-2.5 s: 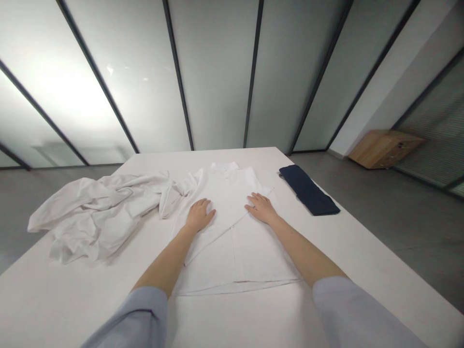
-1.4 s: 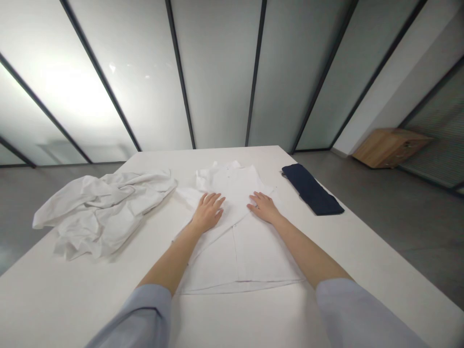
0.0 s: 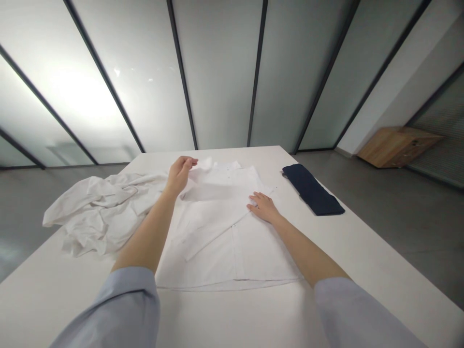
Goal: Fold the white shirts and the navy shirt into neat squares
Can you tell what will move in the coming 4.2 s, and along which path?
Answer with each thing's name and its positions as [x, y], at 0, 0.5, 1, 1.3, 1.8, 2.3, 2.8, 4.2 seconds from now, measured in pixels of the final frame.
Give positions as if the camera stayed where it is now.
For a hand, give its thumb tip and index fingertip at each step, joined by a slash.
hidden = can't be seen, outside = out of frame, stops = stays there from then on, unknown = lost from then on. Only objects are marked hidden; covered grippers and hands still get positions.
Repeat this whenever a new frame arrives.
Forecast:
left hand: [188, 158]/[191, 161] [207, 201]/[208, 197] [206, 202]/[208, 198] [206, 203]/[208, 199] [206, 201]/[208, 196] [203, 202]/[195, 189] [194, 195]/[191, 193] [196, 193]/[198, 189]
right hand: [248, 206]/[249, 198] [251, 200]/[250, 196] [235, 193]/[232, 182] [234, 194]/[229, 189] [260, 186]/[262, 186] [279, 204]/[277, 200] [277, 212]/[274, 209] [274, 195]/[274, 197]

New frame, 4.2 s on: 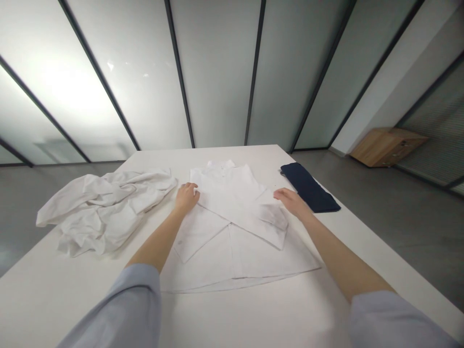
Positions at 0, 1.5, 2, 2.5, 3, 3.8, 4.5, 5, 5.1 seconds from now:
white collared shirt: [232, 218] [233, 238] [233, 232] [232, 231] [232, 230] [232, 231] [232, 238] stops
left hand: [196, 191]/[197, 187] [197, 178]/[194, 180] [211, 180]/[204, 177] [215, 187]/[205, 180] [218, 203]/[208, 192] [217, 203]/[208, 192] unknown
right hand: [273, 193]/[272, 195] [257, 180]/[258, 180] [243, 180]/[244, 176] [241, 184]/[244, 179] [242, 202]/[245, 193] [242, 202]/[245, 192] [243, 208]/[245, 197] stops

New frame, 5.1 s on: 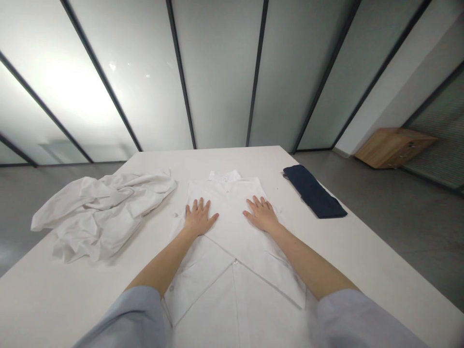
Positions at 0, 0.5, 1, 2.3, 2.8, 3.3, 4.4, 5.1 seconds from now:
right hand: [244, 212]/[248, 201] [247, 208]/[248, 201] [261, 185]/[262, 186] [260, 180]/[261, 179] [239, 179]/[239, 179] [241, 178]/[240, 177] [234, 191]/[237, 183] [247, 186]/[257, 181]

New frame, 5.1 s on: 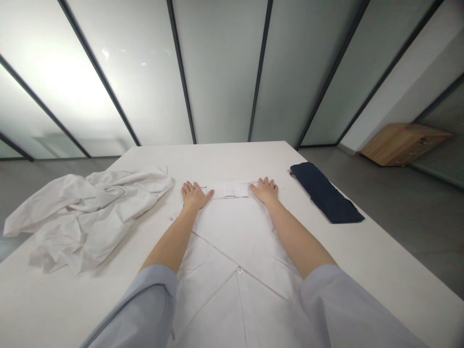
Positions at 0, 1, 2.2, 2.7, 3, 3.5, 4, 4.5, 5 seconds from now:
white collared shirt: [236, 251] [236, 251] [232, 227] [229, 210] [228, 209] [228, 200] [228, 199] [227, 193] [227, 193]
right hand: [250, 185]/[260, 179] [239, 193]/[242, 183] [237, 205]/[242, 193] [237, 191]/[241, 183] [243, 210]/[246, 199] [244, 206]/[247, 194] [246, 207]/[244, 203] [239, 213]/[238, 205] [234, 220]/[235, 213]

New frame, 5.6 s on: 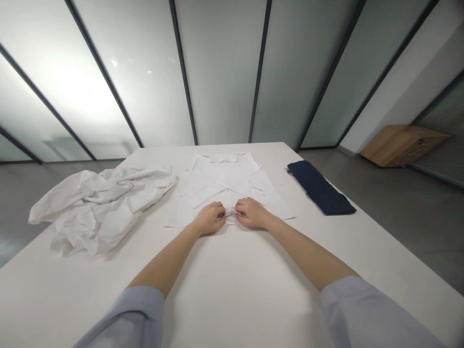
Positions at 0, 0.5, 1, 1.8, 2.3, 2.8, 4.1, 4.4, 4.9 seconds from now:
white collared shirt: [228, 188] [229, 188] [228, 188] [229, 190] [230, 193] [230, 200] [230, 205] stops
left hand: [224, 218]/[225, 219] [227, 225]/[226, 222] [229, 219]/[230, 221] [181, 223]/[195, 209] [173, 224]/[182, 223] [179, 180]/[182, 181] [182, 185]/[181, 187] [184, 184]/[179, 175] [218, 205]/[209, 193]
right hand: [237, 215]/[237, 217] [236, 222]/[236, 222] [233, 225]/[235, 218] [280, 214]/[267, 200] [291, 220]/[275, 213] [281, 177]/[276, 177] [267, 179]/[269, 178] [269, 173]/[272, 167] [238, 201]/[242, 191]

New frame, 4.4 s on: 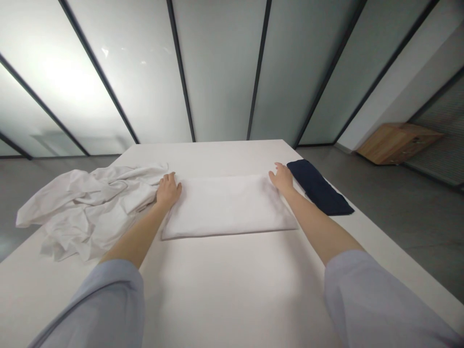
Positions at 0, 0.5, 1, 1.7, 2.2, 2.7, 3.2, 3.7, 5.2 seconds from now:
white collared shirt: [228, 206] [226, 206] [226, 206] [224, 207] [235, 224] [234, 222] [234, 222] [229, 205] [226, 201]
left hand: [181, 183]/[176, 174] [216, 205]/[207, 192] [215, 205]/[208, 194] [203, 225]/[200, 210] [223, 212]/[220, 211] [216, 200]/[211, 197] [213, 194]/[205, 184] [209, 183]/[209, 169] [201, 202]/[196, 194]
right hand: [268, 172]/[271, 165] [236, 201]/[240, 190] [233, 206]/[232, 197] [255, 214]/[251, 202] [257, 193]/[261, 183] [261, 206]/[264, 209] [266, 201]/[267, 193] [263, 184]/[259, 168] [250, 196]/[253, 188]

